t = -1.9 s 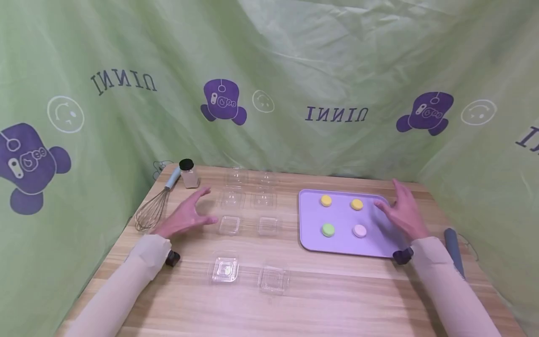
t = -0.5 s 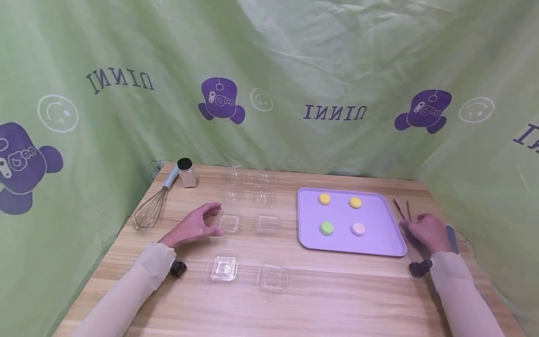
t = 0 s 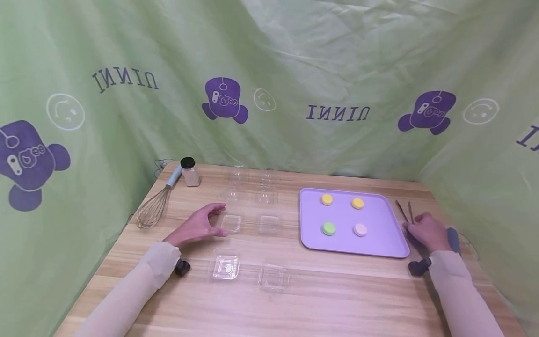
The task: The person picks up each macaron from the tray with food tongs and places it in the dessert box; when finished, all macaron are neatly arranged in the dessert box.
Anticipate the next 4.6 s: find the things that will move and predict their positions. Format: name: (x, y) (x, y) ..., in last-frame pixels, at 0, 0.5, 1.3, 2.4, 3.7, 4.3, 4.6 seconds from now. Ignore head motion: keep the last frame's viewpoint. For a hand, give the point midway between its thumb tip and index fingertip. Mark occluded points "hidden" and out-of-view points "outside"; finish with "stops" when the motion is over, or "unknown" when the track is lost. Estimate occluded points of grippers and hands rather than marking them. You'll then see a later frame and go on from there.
metal food tongs: (408, 218) (412, 215) (418, 205) (370, 186) (341, 200) (342, 199) (347, 194)
yellow macaron: (327, 199) (327, 199) (327, 199) (327, 199) (327, 199) (328, 197) (334, 190)
right hand: (415, 223) (419, 222) (420, 207) (373, 189) (346, 204) (347, 204) (352, 199)

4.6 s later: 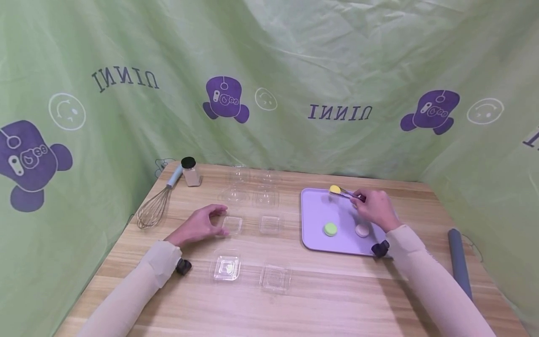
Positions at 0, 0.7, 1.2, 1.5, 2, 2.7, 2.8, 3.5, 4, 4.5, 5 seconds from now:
metal food tongs: (349, 195) (351, 181) (337, 172) (321, 169) (281, 177) (245, 204) (243, 207) (240, 219) (242, 219) (243, 217) (254, 203)
yellow macaron: (335, 190) (335, 172) (319, 164) (302, 163) (262, 173) (229, 204) (227, 209) (226, 222) stops
right hand: (354, 199) (355, 183) (341, 176) (324, 173) (284, 181) (249, 206) (246, 210) (244, 222) (246, 222) (247, 219) (257, 205)

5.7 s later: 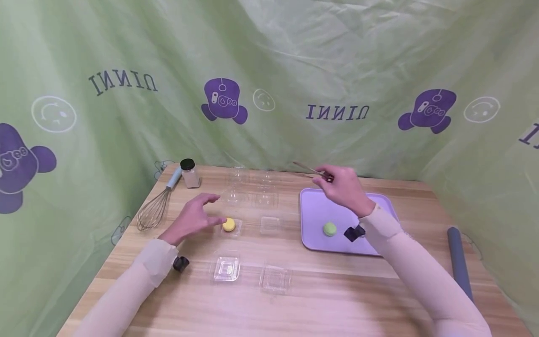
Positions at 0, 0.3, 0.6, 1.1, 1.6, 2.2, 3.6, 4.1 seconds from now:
metal food tongs: (312, 172) (334, 169) (357, 167) (376, 176) (375, 190) (373, 205) (380, 189) (374, 177)
yellow macaron: (359, 203) (359, 203) (359, 203) (359, 203) (359, 203) (359, 203) (365, 180) (357, 167)
left hand: (222, 209) (238, 205) (261, 210) (269, 218) stops
right hand: (314, 176) (337, 171) (361, 170) (380, 179) (380, 194) (378, 210) (385, 195) (377, 181)

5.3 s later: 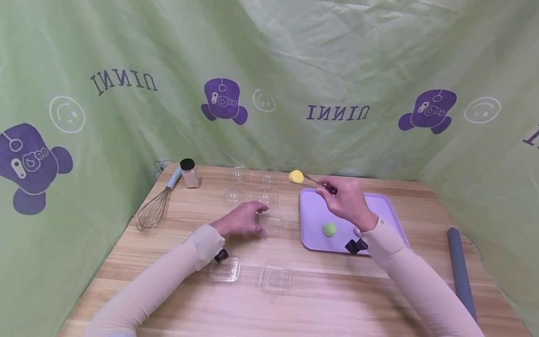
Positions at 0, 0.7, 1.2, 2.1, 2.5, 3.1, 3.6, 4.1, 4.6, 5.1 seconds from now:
metal food tongs: (316, 184) (295, 201) (287, 214) (283, 222) (283, 222) (283, 222) (285, 220) (294, 207) (323, 202) (346, 216)
yellow macaron: (296, 176) (277, 196) (270, 212) (269, 224) stops
left hand: (266, 221) (266, 221) (266, 222) (266, 222) (266, 222) (266, 222) (267, 221) (257, 206) (234, 236) (223, 257)
right hand: (318, 188) (299, 206) (291, 216) (287, 225) (287, 226) (288, 225) (289, 223) (298, 211) (327, 205) (349, 222)

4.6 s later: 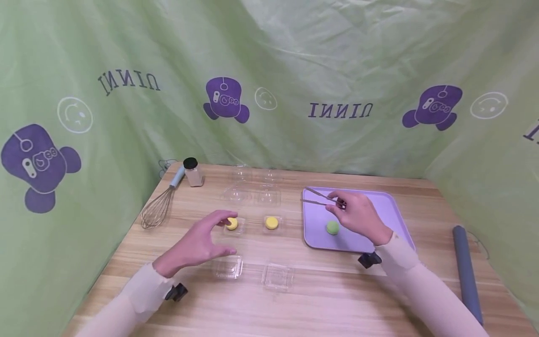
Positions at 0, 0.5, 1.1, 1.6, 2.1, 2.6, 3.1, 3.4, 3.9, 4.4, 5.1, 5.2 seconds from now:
metal food tongs: (325, 200) (348, 215) (352, 230) (351, 232) (351, 231) (351, 231) (351, 229) (354, 213) (350, 188) (317, 179) (265, 211) (260, 218)
green macaron: (333, 227) (333, 227) (333, 227) (333, 227) (332, 226) (332, 225) (333, 221) (337, 202) (331, 175) (295, 167) (242, 207) (237, 216)
left hand: (236, 234) (225, 255) (229, 265) stops
right hand: (329, 204) (352, 220) (357, 236) (355, 237) (355, 237) (355, 238) (354, 234) (357, 218) (352, 193) (319, 183) (269, 214) (263, 222)

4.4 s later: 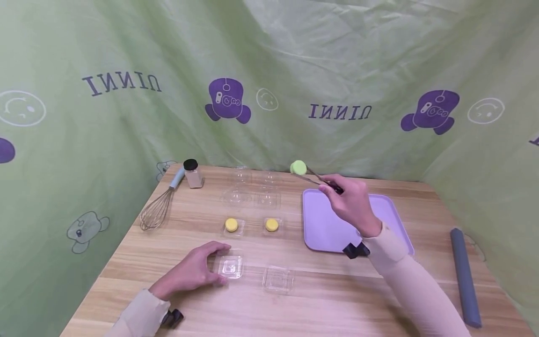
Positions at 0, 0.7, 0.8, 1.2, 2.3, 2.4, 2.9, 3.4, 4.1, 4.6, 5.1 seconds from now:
metal food tongs: (319, 181) (268, 211) (262, 219) (251, 239) (245, 261) (244, 261) (243, 260) (244, 259) (246, 252) (261, 222) (313, 190)
green macaron: (298, 168) (245, 208) (240, 217) (231, 241) (228, 267) (228, 267) (227, 267) (228, 265) (228, 264) (228, 264) hidden
left hand: (228, 268) (228, 267) (228, 267) (228, 267) (229, 267) (229, 267) (228, 266) (228, 265) (227, 264) (225, 250) (258, 248)
right hand: (321, 185) (271, 215) (265, 223) (256, 243) (250, 263) (250, 263) (249, 263) (250, 263) (250, 256) (265, 225) (315, 193)

